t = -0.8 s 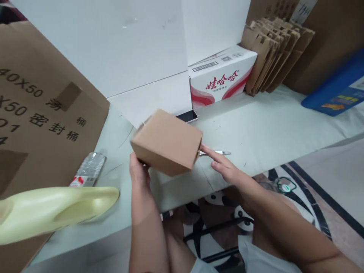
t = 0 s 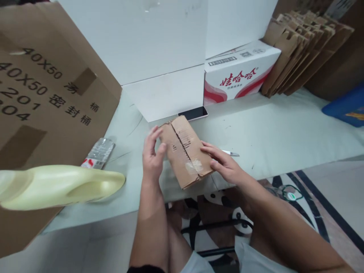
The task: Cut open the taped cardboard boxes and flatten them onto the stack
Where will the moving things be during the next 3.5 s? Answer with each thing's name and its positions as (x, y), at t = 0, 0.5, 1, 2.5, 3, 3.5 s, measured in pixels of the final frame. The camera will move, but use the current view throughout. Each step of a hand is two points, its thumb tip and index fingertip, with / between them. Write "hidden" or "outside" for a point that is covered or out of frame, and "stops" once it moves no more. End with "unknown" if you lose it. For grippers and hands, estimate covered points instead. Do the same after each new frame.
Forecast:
small brown cardboard box: (185, 152) (187, 151) (188, 145) (176, 143) (173, 146) (194, 149)
white utility knife: (229, 153) (223, 141) (230, 170) (229, 146) (232, 144) (232, 144)
left hand: (167, 142)/(164, 132) (174, 143)/(176, 137) (189, 147)/(181, 136) (166, 140)/(157, 135) unknown
right hand: (210, 160)/(199, 147) (226, 144)/(225, 144) (217, 169)/(222, 171) (230, 149)/(226, 139) (205, 159)/(204, 136) (215, 171)/(223, 130)

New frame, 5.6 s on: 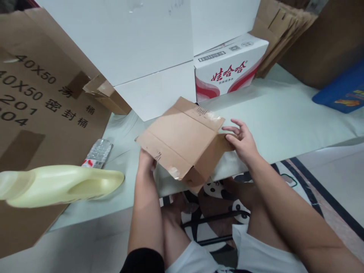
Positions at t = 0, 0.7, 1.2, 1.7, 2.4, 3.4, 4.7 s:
small brown cardboard box: (185, 143) (267, 75) (281, 44) (263, 58) stops
small brown cardboard box: (109, 95) (109, 95) (109, 95) (109, 95) (95, 100) (173, 166) (177, 134)
left hand: (156, 139)/(157, 140) (127, 144)/(137, 139) (133, 137)/(144, 136) (134, 136)/(145, 134) (104, 153)/(118, 164) (100, 159)/(99, 153) (143, 135)/(145, 131)
right hand: (226, 135)/(228, 121) (275, 120)/(281, 123) (281, 68)/(282, 73) (272, 65)/(275, 55) (109, 117)/(104, 115) (189, 165)/(185, 166) (218, 138)/(204, 141)

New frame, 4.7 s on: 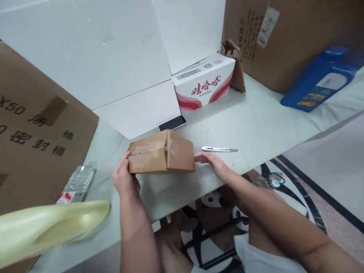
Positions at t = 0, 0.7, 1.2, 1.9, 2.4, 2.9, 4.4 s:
small brown cardboard box: (162, 153) (187, 150) (179, 162) (178, 161) (175, 163) (174, 164) (175, 156)
white utility knife: (219, 149) (219, 149) (218, 151) (245, 136) (211, 159) (207, 168) (210, 165)
left hand: (128, 159)/(130, 153) (168, 158)/(169, 166) (168, 162)/(175, 154) stops
right hand: (204, 152)/(192, 155) (204, 161)/(197, 157) (206, 153)/(198, 150) (223, 146)/(225, 130) (192, 163)/(207, 161) (192, 166)/(191, 165) (195, 168)/(195, 152)

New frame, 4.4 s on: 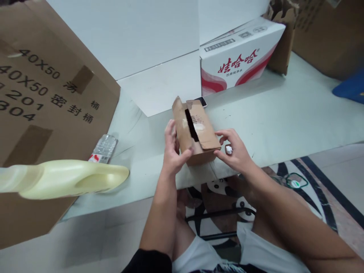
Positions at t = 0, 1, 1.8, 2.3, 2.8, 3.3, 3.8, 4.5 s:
small brown cardboard box: (196, 133) (194, 120) (209, 128) (199, 147) (190, 137) (279, 53) outside (287, 29)
white utility knife: (229, 149) (219, 139) stops
right hand: (213, 149)/(214, 134) (210, 147)/(212, 127) (226, 139)/(220, 134) (231, 142)/(223, 135) (239, 125)/(245, 118) (291, 117)/(294, 123) (330, 56)/(324, 61) (281, 60)/(287, 56)

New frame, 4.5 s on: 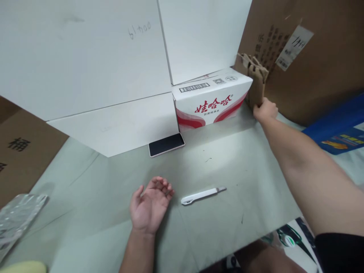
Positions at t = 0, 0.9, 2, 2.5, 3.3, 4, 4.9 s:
small brown cardboard box: (258, 83) (263, 87) (267, 131) stops
white utility knife: (202, 196) (202, 196) (157, 200) (158, 196) (158, 196) (164, 200) (211, 194)
left hand: (145, 185)/(158, 181) (106, 210)/(129, 200) (135, 219)/(138, 215) (125, 214)/(124, 209) (119, 217)/(123, 213) (116, 215)/(124, 226) unknown
right hand: (255, 106)/(260, 103) (248, 122)/(251, 115) (132, 244)/(147, 221) (169, 221)/(175, 213) (178, 218)/(181, 207) (181, 212)/(185, 200) (179, 259)/(189, 241)

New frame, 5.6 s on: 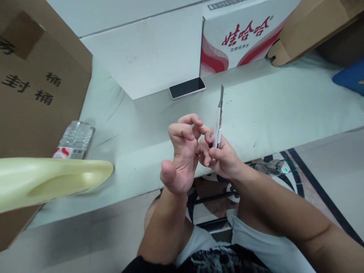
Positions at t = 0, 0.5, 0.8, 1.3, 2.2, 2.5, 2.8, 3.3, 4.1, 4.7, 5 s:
white utility knife: (218, 121) (220, 119) (217, 121) (217, 122) (211, 126) (210, 126) (209, 125) (192, 136) (187, 129) (173, 130) (150, 128)
left hand: (165, 160)/(191, 141) (146, 121)/(165, 135) (149, 120)/(166, 135) (149, 124)/(160, 140) (191, 142)/(163, 128) (193, 149)/(162, 131) (191, 149)/(158, 132) (201, 136)/(200, 136) (194, 132)/(192, 128) (181, 133)/(179, 126) (148, 119)/(154, 116)
right hand: (208, 150)/(211, 143) (208, 139)/(214, 138) (205, 139)/(211, 138) (205, 139)/(212, 137) (200, 142)/(208, 138) (199, 141)/(206, 138) (199, 141)/(206, 138) (197, 140)/(193, 149) (198, 139)/(193, 146) (195, 143)/(190, 142) (190, 141)/(188, 142)

